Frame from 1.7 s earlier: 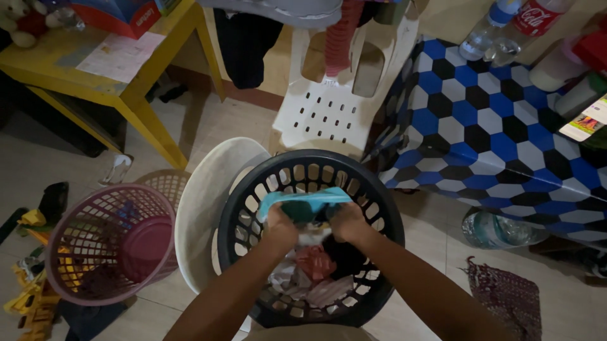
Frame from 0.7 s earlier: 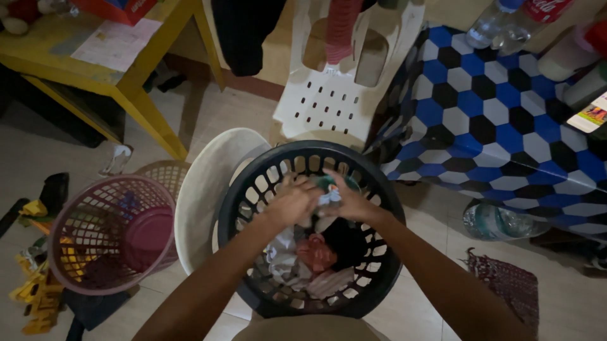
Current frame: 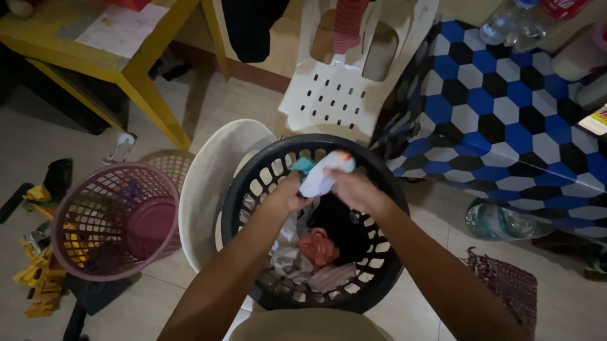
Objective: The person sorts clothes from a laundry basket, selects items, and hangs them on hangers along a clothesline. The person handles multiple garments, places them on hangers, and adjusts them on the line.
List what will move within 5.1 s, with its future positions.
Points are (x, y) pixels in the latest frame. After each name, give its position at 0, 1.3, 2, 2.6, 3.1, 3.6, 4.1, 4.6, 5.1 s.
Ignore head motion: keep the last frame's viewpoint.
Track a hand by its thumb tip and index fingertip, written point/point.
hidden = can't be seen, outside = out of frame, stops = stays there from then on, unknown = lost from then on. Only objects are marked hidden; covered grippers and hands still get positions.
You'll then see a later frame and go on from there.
teal cartoon-print shorts: (322, 173) (329, 184) (290, 217) (283, 227) (278, 241) (278, 237) (294, 196) (324, 188) (346, 182)
coral red garment: (319, 246) (319, 246) (320, 245) (317, 212) (350, 231) (350, 231) hidden hidden hidden
pink and white striped garment: (331, 278) (331, 278) (331, 278) (323, 255) (340, 279) stops
small gray garment: hidden hidden (329, 190) (329, 190) (305, 210) (304, 203) (323, 227) (341, 248) (341, 248)
left hand: (310, 173)/(309, 178) (331, 175)/(323, 172) (279, 200)/(261, 203) (279, 202)/(267, 205) (263, 223)/(263, 226) (264, 217)/(266, 220) (280, 182)/(275, 193) (317, 188)/(308, 189) (338, 163)/(338, 182)
right hand: (319, 169)/(324, 164) (336, 158)/(325, 163) (323, 246)/(330, 224) (318, 222)/(316, 226) (309, 220)/(310, 208) (302, 204)/(302, 211) (345, 231)/(344, 234) (328, 175)/(331, 158) (361, 164)/(352, 166)

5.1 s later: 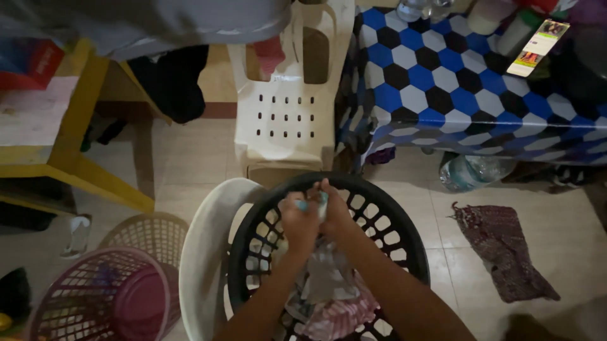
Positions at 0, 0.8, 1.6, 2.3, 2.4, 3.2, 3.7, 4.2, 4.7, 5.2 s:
teal cartoon-print shorts: (313, 205) (324, 235) (274, 178) (296, 174) (291, 173) (289, 164) (283, 170) (271, 149) (262, 153) (276, 180)
left hand: (300, 191)/(306, 208) (354, 237)/(363, 224) (275, 191)/(254, 192) (268, 154)/(265, 136) (265, 150)/(263, 140) (267, 148)/(252, 158) (229, 127)/(222, 138) (213, 111)/(203, 114) (248, 128)/(235, 121) (258, 128)/(260, 139)
right hand: (322, 181)/(314, 186) (302, 252)/(310, 254) (296, 159)/(301, 169) (268, 158)/(276, 157) (266, 153)/(268, 154) (312, 165)/(328, 153) (315, 132)/(312, 133) (304, 113)/(304, 110) (280, 145)/(267, 147) (284, 147)/(284, 141)

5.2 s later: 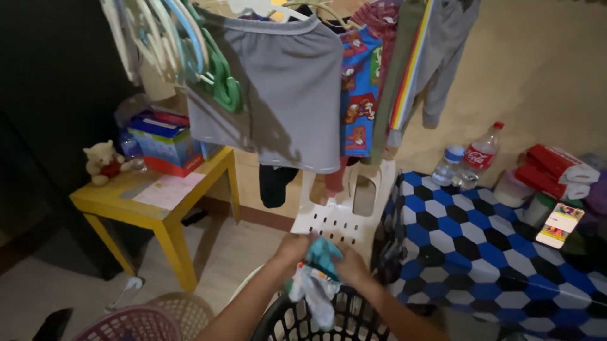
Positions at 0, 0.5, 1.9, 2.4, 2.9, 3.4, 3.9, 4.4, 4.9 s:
teal cartoon-print shorts: (317, 277) (329, 260) (308, 223) (295, 196) (315, 200) (319, 218) (238, 214) (122, 202) (78, 223)
left hand: (315, 231)/(314, 239) (316, 255)/(317, 254) unknown
right hand: (329, 253)/(330, 249) (360, 246)/(330, 239) (342, 220)/(343, 225) (306, 131)/(295, 135) (353, 133)/(340, 131) (380, 160)/(369, 158) (308, 118)/(308, 127) (151, 27)/(185, 9) (192, 30)/(212, 26)

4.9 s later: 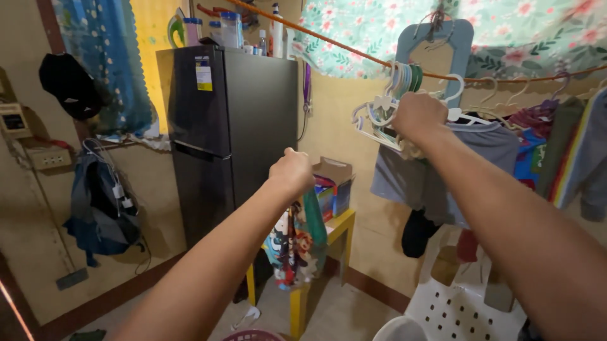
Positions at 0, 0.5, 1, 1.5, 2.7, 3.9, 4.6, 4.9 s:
teal cartoon-print shorts: (296, 239) (297, 239) (299, 247) (281, 248) (306, 239) (381, 232) (389, 229) (404, 202)
cream plastic hanger with bow: (379, 123) (375, 125) (339, 151) (312, 171) (305, 185) (387, 184) (395, 188) (383, 152)
bunch of empty plastic hangers: (410, 123) (410, 123) (410, 123) (410, 123) (410, 123) (404, 110) (360, 80) (380, 91)
left hand: (309, 179)/(300, 165) (293, 179)/(292, 175) (294, 181)/(300, 181) (245, 190)/(242, 184) (267, 196)/(270, 197) (353, 178)/(351, 171) (364, 173)/(360, 164) (340, 160)/(343, 156)
right hand: (399, 113)/(410, 110) (384, 126)/(392, 108) (330, 188)/(334, 184) (314, 191)/(326, 213) (327, 195)/(332, 202) (410, 122)/(395, 94) (334, 48)/(324, 54) (421, 147)/(415, 151)

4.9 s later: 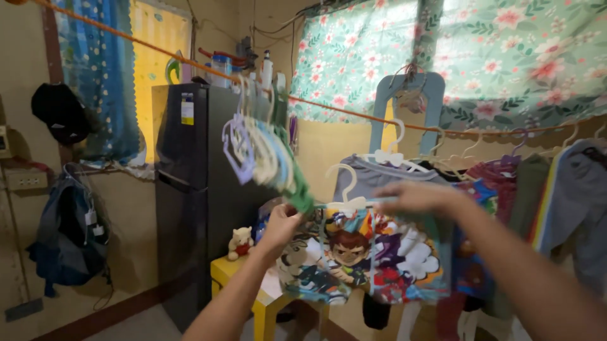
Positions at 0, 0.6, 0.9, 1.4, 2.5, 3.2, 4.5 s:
teal cartoon-print shorts: (362, 256) (369, 206) (362, 209) (353, 214) (339, 229) (339, 226) (363, 224)
cream plastic hanger with bow: (347, 206) (359, 148) (346, 159) (340, 161) stops
left hand: (306, 211)/(310, 207) (306, 234)/(297, 231) (293, 236)/(281, 227) (269, 241)/(258, 238) (253, 228)/(258, 231) (275, 230)/(270, 234) (323, 268)/(334, 256)
right hand: (373, 203)/(373, 207) (382, 159)/(385, 153) (364, 161)/(364, 155) (381, 181)/(399, 164) (397, 238)/(408, 256) (387, 246)/(395, 263) (417, 148)/(416, 157)

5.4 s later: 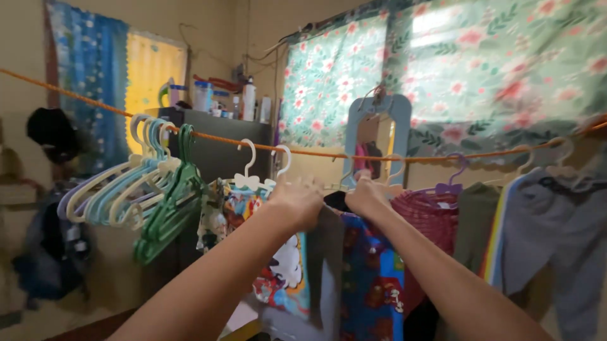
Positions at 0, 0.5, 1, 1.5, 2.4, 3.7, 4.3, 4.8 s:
teal cartoon-print shorts: (266, 246) (247, 254) (88, 248) (178, 279) (217, 209) hidden hidden hidden
cream plastic hanger with bow: (247, 181) (230, 187) hidden hidden hidden hidden hidden hidden
gray shorts on white hanger: (318, 275) (299, 272) (223, 264) (235, 263) (245, 272) hidden hidden hidden
blue printed shorts on beige hanger: (372, 275) (353, 276) (287, 255) (288, 249) (292, 256) hidden hidden hidden
black pants on peach hanger: (417, 303) (417, 303) (417, 303) (417, 303) (351, 254) (366, 208) stops
red striped pants on purple hanger: (429, 227) (429, 227) (429, 227) (429, 227) (429, 227) (429, 227) (429, 227) (406, 229)
olive green garment on hanger: (476, 232) (476, 232) (476, 232) (476, 232) (476, 232) (423, 239) (447, 231) (448, 224)
gray rainbow-striped pants on hanger: (550, 242) (550, 242) (550, 242) (550, 242) (550, 242) (503, 229) (533, 222) (533, 213)
left hand: (317, 207)/(319, 201) (282, 208)/(291, 199) (230, 206)/(237, 207) (233, 213)/(239, 203) (314, 189)/(317, 180) (430, 196)/(429, 187) (443, 178)/(440, 174) (379, 185)/(369, 181)
right hand: (342, 192)/(353, 180) (325, 196)/(314, 189) (276, 185)/(269, 174) (294, 179)/(285, 173) (353, 162)/(345, 158) (488, 180)/(479, 164) (514, 152)/(507, 144) (446, 182)/(436, 172)

